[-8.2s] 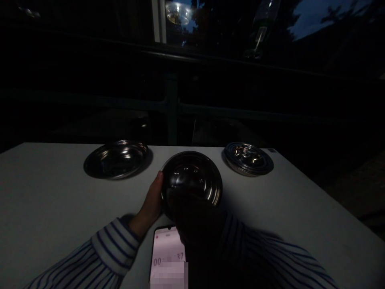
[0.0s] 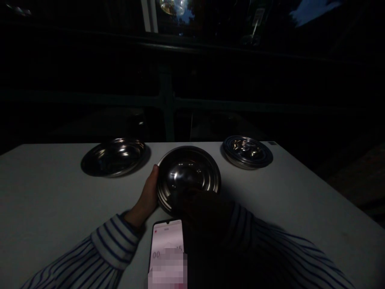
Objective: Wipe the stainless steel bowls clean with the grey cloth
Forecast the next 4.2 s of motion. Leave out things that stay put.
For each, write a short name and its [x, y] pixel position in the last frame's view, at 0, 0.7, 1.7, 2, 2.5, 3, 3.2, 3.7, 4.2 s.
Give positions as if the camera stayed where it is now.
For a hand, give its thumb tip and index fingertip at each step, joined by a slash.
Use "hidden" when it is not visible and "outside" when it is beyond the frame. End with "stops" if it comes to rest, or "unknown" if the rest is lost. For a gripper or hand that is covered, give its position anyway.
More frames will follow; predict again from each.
round stainless steel bowl: [189, 181] [186, 180] [183, 173] [183, 175] [183, 176] [183, 176] [183, 178] stops
grey cloth: [183, 199] [183, 200] [174, 195] [172, 194] [169, 193] [172, 193] [186, 197] stops
right hand: [182, 214]/[175, 201] [184, 217]/[179, 208] unknown

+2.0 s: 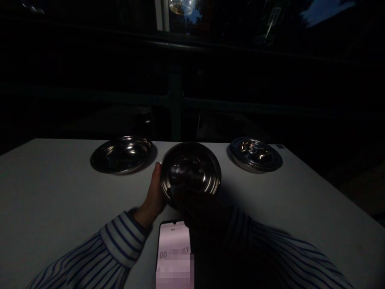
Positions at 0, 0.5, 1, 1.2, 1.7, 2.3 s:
grey cloth: [179, 193] [176, 193] [178, 193] [191, 197] stops
right hand: [182, 210]/[171, 194] [179, 212]/[169, 194] [178, 209]/[170, 194] [187, 208]/[181, 198] [189, 209]/[186, 202] [190, 209]/[188, 203]

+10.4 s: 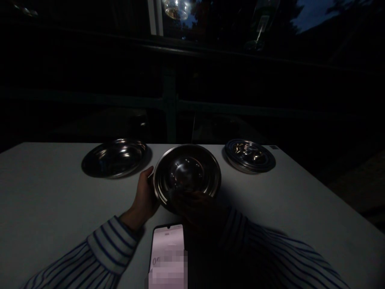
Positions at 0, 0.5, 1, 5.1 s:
left hand: [156, 168]/[165, 173] [158, 165]/[171, 171] [155, 168]/[166, 169] [161, 167]/[174, 172]

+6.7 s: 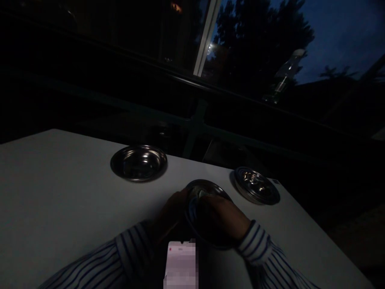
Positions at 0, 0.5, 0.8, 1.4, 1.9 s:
grey cloth: [197, 205] [200, 208] [198, 207] [197, 220] [197, 213]
right hand: [209, 210]/[199, 201] [209, 217]/[199, 203] [209, 218]/[195, 207] [209, 227]/[193, 224] [202, 219]/[188, 212]

